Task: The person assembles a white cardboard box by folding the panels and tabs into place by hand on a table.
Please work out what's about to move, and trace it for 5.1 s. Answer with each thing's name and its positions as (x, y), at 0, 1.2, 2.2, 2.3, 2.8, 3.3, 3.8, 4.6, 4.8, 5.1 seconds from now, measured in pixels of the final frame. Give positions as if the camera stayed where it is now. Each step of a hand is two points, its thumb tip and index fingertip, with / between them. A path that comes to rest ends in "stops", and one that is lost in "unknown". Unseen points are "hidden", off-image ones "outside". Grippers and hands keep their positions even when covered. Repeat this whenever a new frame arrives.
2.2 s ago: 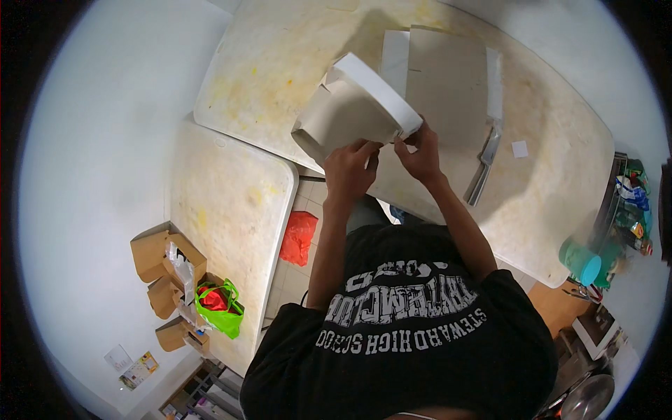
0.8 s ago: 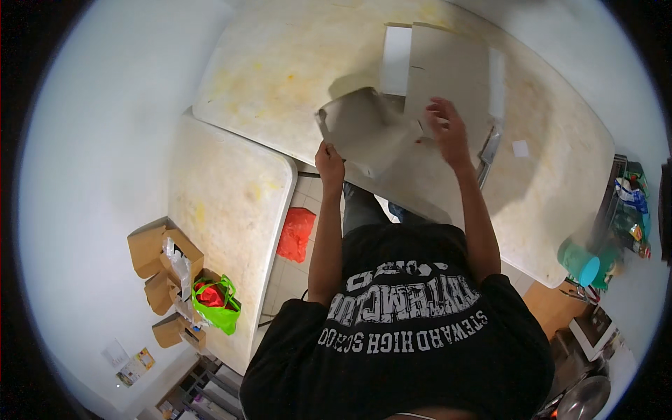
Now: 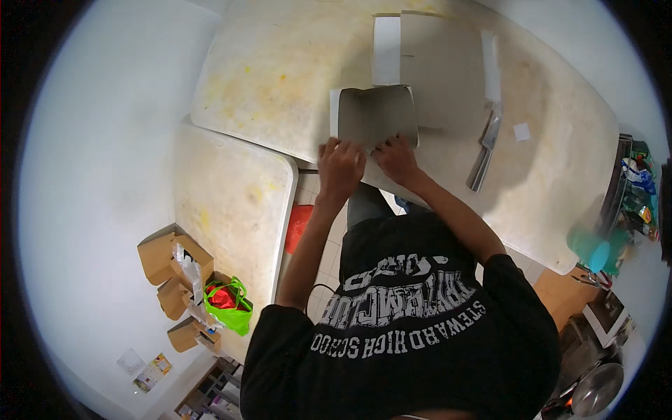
white folding cardboard box: (374, 121) (375, 119) (373, 112) (374, 111) (372, 115) (370, 117) (370, 115) (371, 137) (381, 145) (382, 147)
left hand: (360, 151)/(361, 141) (357, 154)/(358, 155) (354, 136)/(358, 136) (354, 136)/(358, 136) (345, 144)/(352, 145) (348, 152)/(355, 151) (350, 146)/(351, 148) (366, 176)/(366, 177) (374, 183)/(373, 182) (376, 186)/(375, 182)
right hand: (381, 155)/(377, 152) (386, 147)/(384, 147) (378, 141)/(381, 139) (379, 140)/(382, 139) (380, 144)/(381, 142) (378, 144)/(380, 144) (375, 150)/(376, 149) (381, 171)/(378, 166) (386, 179)/(382, 172) (387, 178)/(382, 173)

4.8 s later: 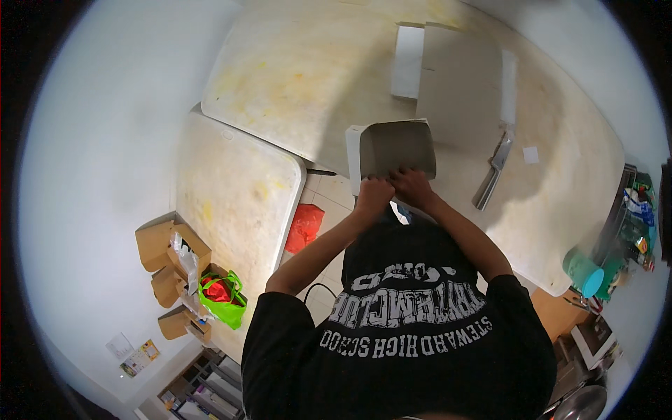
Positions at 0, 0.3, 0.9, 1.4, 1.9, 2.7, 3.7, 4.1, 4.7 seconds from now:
white folding cardboard box: (392, 153) (393, 155) (392, 156) (394, 159) (392, 161) (385, 142) (387, 135) (387, 134) (369, 133)
left hand: (381, 190)/(380, 189) (384, 193)/(383, 190) (367, 142)/(354, 124) (370, 157)/(353, 135) (366, 165)/(352, 142) (366, 176)/(366, 169) (369, 166)/(369, 167) (368, 163)/(375, 163) (382, 162)/(377, 155)
right hand: (393, 187)/(390, 180) (394, 186)/(391, 181) (390, 188)/(387, 181) (390, 189)/(386, 181) (389, 188)/(386, 179) (386, 172)/(388, 172) (389, 164)/(381, 159) (383, 167)/(385, 157) (392, 168)/(392, 157)

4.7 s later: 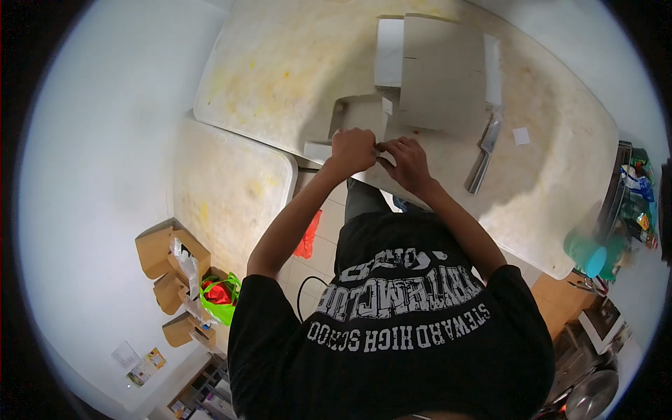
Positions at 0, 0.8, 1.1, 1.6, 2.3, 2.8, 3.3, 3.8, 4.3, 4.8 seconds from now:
white folding cardboard box: (355, 126) (342, 151) (345, 151) (354, 159) (340, 68) (343, 33) (327, 50) (325, 67) (305, 69) (307, 79)
left hand: (370, 153)/(365, 147) (369, 172)/(370, 162) (372, 172)/(370, 166) (376, 174)/(373, 170) (380, 89)/(380, 77) (381, 50)/(392, 42) (360, 61)/(374, 41) (362, 83)/(371, 59) (358, 75)/(353, 60) (350, 84)/(347, 61)
right hand: (380, 159)/(380, 147) (378, 173)/(376, 166) (380, 175)/(379, 169) (391, 175)/(392, 168) (404, 84)/(395, 75) (434, 58)/(413, 31) (410, 54)/(384, 41) (411, 60)/(392, 48) (398, 69)/(382, 55) (368, 98)/(362, 52)

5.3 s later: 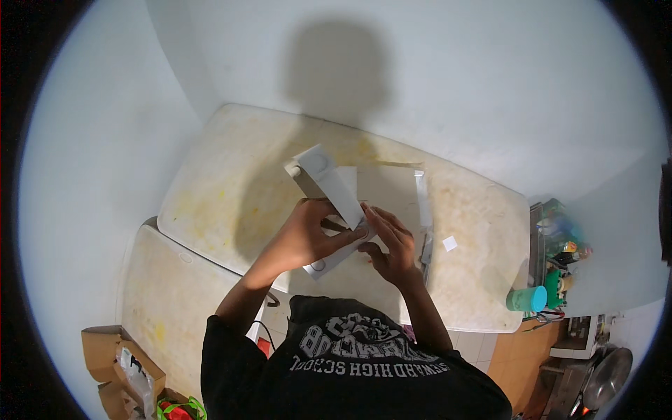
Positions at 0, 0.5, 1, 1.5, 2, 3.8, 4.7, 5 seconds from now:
white folding cardboard box: (331, 210) (332, 207) (330, 222) (336, 226) (340, 229) (325, 252) (328, 243) (324, 240)
left hand: (361, 233)/(358, 215) (355, 228)/(352, 214) (346, 234)/(344, 223) (345, 231)/(342, 228) (348, 235)/(346, 225) (312, 264)/(288, 240) (301, 267)/(301, 240) (317, 270)/(303, 241)
right hand: (355, 245)/(365, 206) (356, 240)/(371, 207) (372, 230)/(371, 199) (368, 238)/(371, 209) (386, 223)/(383, 204) (352, 263)/(369, 242) (368, 248)/(380, 227) (355, 250)/(367, 229)

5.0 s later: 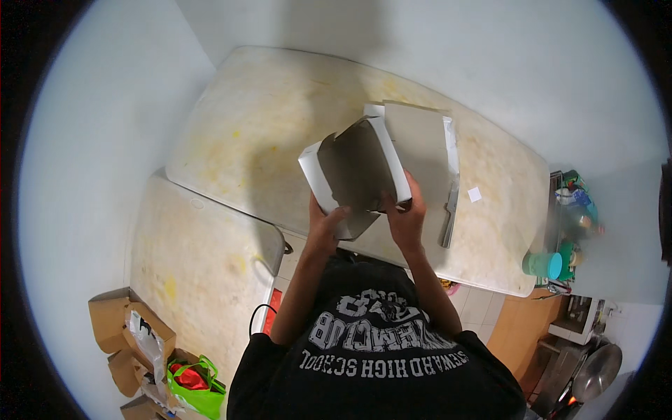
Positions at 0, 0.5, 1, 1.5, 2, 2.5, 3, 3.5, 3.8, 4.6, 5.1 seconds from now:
white folding cardboard box: (355, 176) (342, 176) (362, 179) (371, 186) (373, 190) (368, 195) (367, 221) (360, 241) (359, 238) (363, 184) (358, 184)
left hand: (346, 208)/(330, 178) (344, 189)/(332, 167) (362, 200)/(341, 164) (356, 186)/(346, 154) (365, 194)/(359, 164) (323, 174)/(326, 154) (308, 177)/(318, 171) (318, 198)/(324, 196) (315, 191)/(321, 181) (265, 200)/(299, 166) (329, 213)/(324, 192)
right hand: (387, 189)/(402, 167) (365, 208)/(381, 171) (365, 206)/(390, 158) (361, 205)/(377, 165) (361, 205)/(373, 167) (400, 187)/(401, 143) (427, 177)/(398, 148) (397, 226)/(381, 190) (391, 228)/(377, 194) (404, 168)/(393, 161) (416, 176)/(400, 164)

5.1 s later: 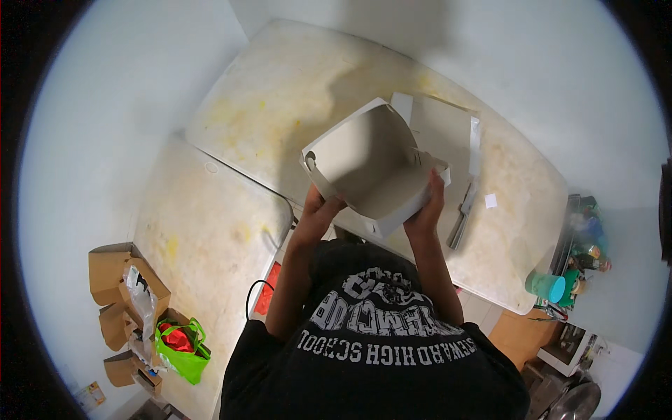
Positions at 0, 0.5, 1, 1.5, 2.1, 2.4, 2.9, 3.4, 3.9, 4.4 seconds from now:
white folding cardboard box: (375, 168) (383, 168) (389, 189) (364, 193) (362, 194) (365, 190) (367, 186) (365, 190) stops
left hand: (342, 192)/(339, 171) (348, 203)/(338, 167) (338, 211)/(350, 184) (346, 197)/(310, 168) (342, 193)/(305, 167) (333, 168)/(330, 168) (354, 186)/(338, 154) (336, 177)/(345, 161) (333, 178)/(340, 170) (331, 181)/(338, 170)
right hand: (435, 169)/(421, 154) (439, 171)/(421, 158) (425, 191)/(431, 153) (389, 203)/(408, 164) (388, 210)/(403, 167) (388, 192)/(399, 169) (395, 181)/(397, 173) (397, 178)/(398, 171) (400, 181)/(398, 172) (394, 185)/(387, 182)

